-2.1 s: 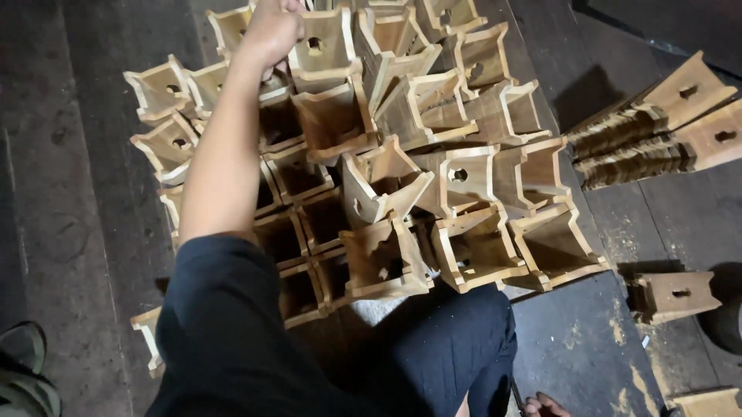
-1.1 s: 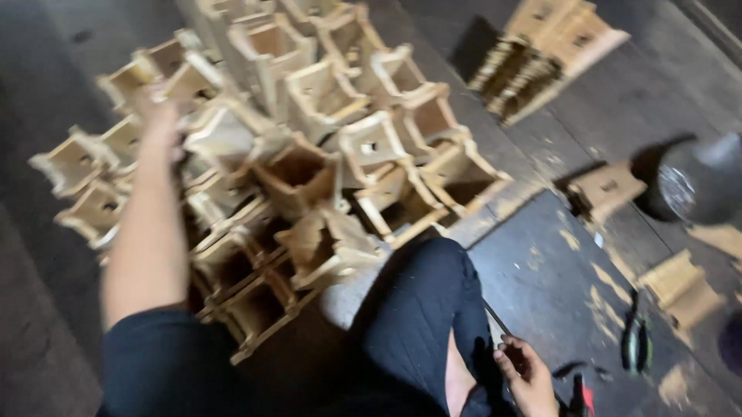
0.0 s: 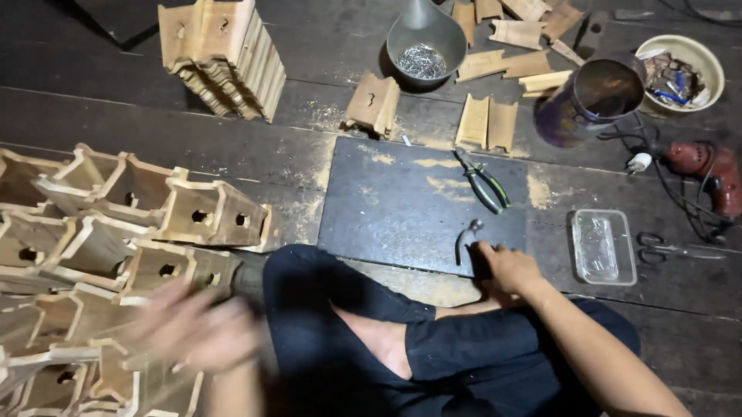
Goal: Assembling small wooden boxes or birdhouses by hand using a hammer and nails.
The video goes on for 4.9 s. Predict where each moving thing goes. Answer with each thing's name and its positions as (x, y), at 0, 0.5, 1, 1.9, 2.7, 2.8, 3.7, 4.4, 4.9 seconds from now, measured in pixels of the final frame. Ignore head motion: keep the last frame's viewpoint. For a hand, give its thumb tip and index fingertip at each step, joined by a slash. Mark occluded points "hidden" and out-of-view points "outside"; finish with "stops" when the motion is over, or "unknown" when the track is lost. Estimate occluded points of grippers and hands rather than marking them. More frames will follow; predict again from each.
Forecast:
claw hammer with red and black handle: (478, 251) (470, 238) (486, 248) stops
pale plain wooden panel: (473, 122) (473, 122) (473, 122) (463, 130) (487, 285) (485, 314) (433, 320) (430, 326) (403, 326)
golden plain wooden panel: (502, 125) (502, 125) (500, 122) (479, 124) (511, 278) (508, 306) (451, 316) (450, 320) (423, 325)
left hand: (252, 287)/(237, 273) (385, 135)/(361, 107) (385, 125)/(361, 92) (406, 184)/(400, 166) (507, 364)/(497, 252) (508, 395)/(496, 276) (445, 406)/(445, 297) (438, 414)/(437, 303) (410, 400)/(409, 313)
right hand: (482, 283)/(481, 252) (469, 248)/(468, 235) (483, 137)/(509, 118) (485, 138)/(470, 114) (490, 327)/(500, 255) (488, 352)/(493, 267) (444, 387)/(465, 328) (445, 383)/(461, 350) (429, 388)/(446, 361)

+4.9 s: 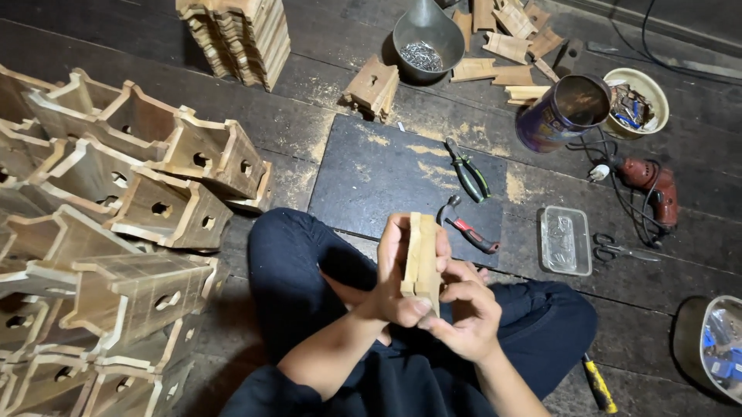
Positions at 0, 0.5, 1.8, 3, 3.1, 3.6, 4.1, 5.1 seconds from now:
claw hammer with red and black handle: (463, 228) (456, 220) (489, 218) stops
pale plain wooden panel: (413, 255) (364, 199) (381, 173) (380, 154) (381, 155) (382, 157) (382, 164) (378, 161)
golden plain wooden panel: (428, 261) (378, 207) (388, 176) (386, 159) (387, 161) hidden hidden (383, 166)
golden wooden panel with dark streak: (463, 29) (463, 29) (463, 29) (463, 29) (463, 29) (463, 29) (488, 32) (482, 96)
left hand: (426, 301)/(425, 236) (367, 214)/(367, 169) (394, 186)/(375, 161) (397, 168)/(376, 148) (396, 169)/(375, 150) (396, 170)/(382, 155) (397, 184)/(380, 156) (389, 172)/(373, 143)
right hand: (426, 321)/(442, 301) (444, 247)/(443, 223) (499, 97)/(504, 69) (512, 91)/(540, 66) (517, 89)/(533, 64) (478, 54)/(484, 41) (489, 58)/(487, 52) (498, 113)/(501, 103)

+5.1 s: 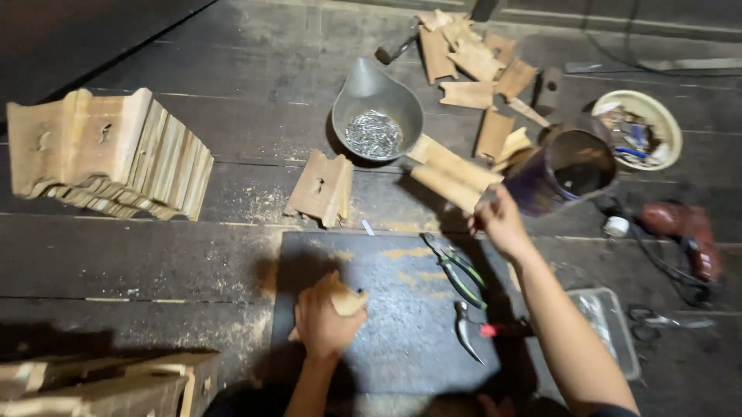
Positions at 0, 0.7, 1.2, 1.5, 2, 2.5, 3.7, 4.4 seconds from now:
pale plain wooden panel: (342, 301) (446, 317) stops
golden plain wooden panel: (351, 301) (439, 375) outside outside outside (390, 374) (333, 312) (373, 262)
golden wooden panel with dark streak: (454, 182) outside outside outside outside outside (496, 298) (443, 326)
left hand: (360, 306)/(332, 276) outside/(434, 373) outside outside outside outside/(370, 371) (355, 354)/(340, 323) (400, 306)/(367, 292)
right hand: (478, 203)/(480, 189) outside/(512, 387) outside outside outside outside (482, 315)/(496, 315) (442, 343)/(461, 326)

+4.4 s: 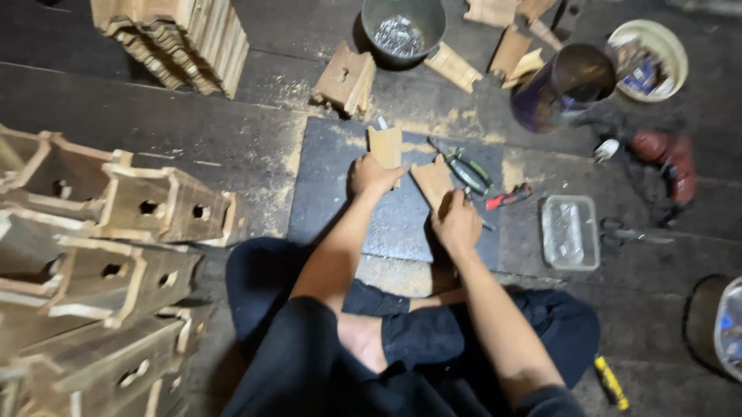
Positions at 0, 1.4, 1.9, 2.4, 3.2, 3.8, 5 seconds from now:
golden plain wooden panel: (385, 147) (416, 145) stops
golden wooden panel with dark streak: (441, 191) (449, 184) (451, 184) (461, 184) (451, 218) (392, 232) (397, 229)
brown wooden panel with keyhole: (343, 75) (341, 134) (344, 168) (345, 148) (334, 167) (341, 199) (397, 207)
pale wooden panel with keyhole: hidden (324, 136) (344, 192) stops
left hand: (406, 173)/(378, 166) (348, 145)/(328, 129) (365, 173)/(326, 167) (334, 171)/(361, 156) (348, 194)/(325, 165) (350, 228)/(335, 210) (394, 221)/(394, 214)
right hand: (437, 216)/(455, 203) (419, 213)/(449, 182) (436, 211)/(449, 180) (456, 208)/(464, 173) (465, 220)/(479, 212) (413, 235)/(414, 228) (412, 227)/(417, 225)

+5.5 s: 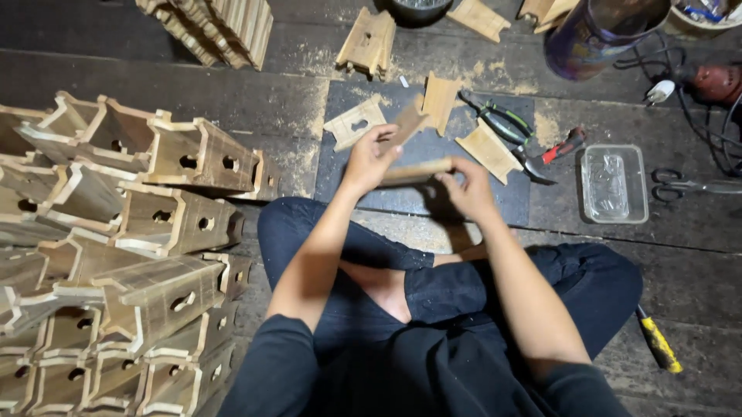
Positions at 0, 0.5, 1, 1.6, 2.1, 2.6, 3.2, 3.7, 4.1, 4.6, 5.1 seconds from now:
golden wooden panel with dark streak: (415, 173) (423, 157) (420, 180) (431, 181) (433, 181) hidden hidden hidden hidden hidden hidden
brown wooden panel with keyhole: (400, 127) (364, 124) (403, 152) (413, 156) stops
left hand: (403, 151)/(399, 130) (377, 153)/(362, 129) (407, 177)/(409, 157) (414, 181)/(404, 177) (419, 182)/(405, 179) (418, 181)/(405, 180) (422, 176)/(401, 179) (422, 177)/(408, 174) (423, 178)/(406, 177) (423, 180)/(411, 172) (422, 180)/(408, 177)
right hand: (439, 175)/(441, 165) (446, 180)/(441, 176) (434, 177)/(437, 168) (432, 182)/(439, 177) (431, 182)/(438, 179) (466, 175)/(468, 161) (593, 198)/(610, 198) (587, 203)/(595, 197) (583, 203)/(587, 200) (538, 152)/(541, 151) (440, 166)/(443, 166)

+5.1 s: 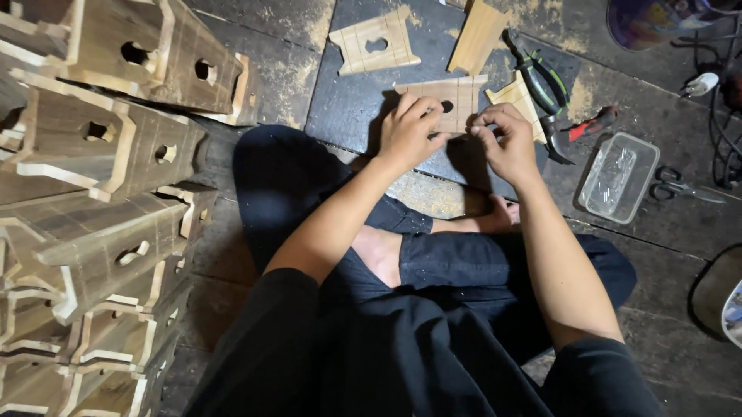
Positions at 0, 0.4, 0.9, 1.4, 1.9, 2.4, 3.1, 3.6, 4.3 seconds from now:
golden wooden panel with dark streak: hidden hidden (455, 142) (463, 127) (487, 131) (483, 131) (450, 129) (453, 132) (454, 134)
brown wooden panel with keyhole: (444, 105) (445, 102) (441, 100) (457, 99) (473, 91) (472, 91) (429, 97) (441, 100) (441, 102)
left hand: (444, 137)/(431, 131) (445, 136)/(432, 131) (445, 121)/(436, 110) (456, 121)/(434, 107) (471, 121)/(460, 100) (466, 119)/(458, 100) (431, 124)/(431, 102) (442, 134)/(437, 121) (438, 130)/(428, 126)
right hand: (471, 125)/(476, 125) (461, 125)/(464, 125) (452, 139)/(460, 129) (466, 128)/(479, 117) (486, 118)/(504, 105) (484, 121)/(515, 92) (450, 134)/(456, 127) stops

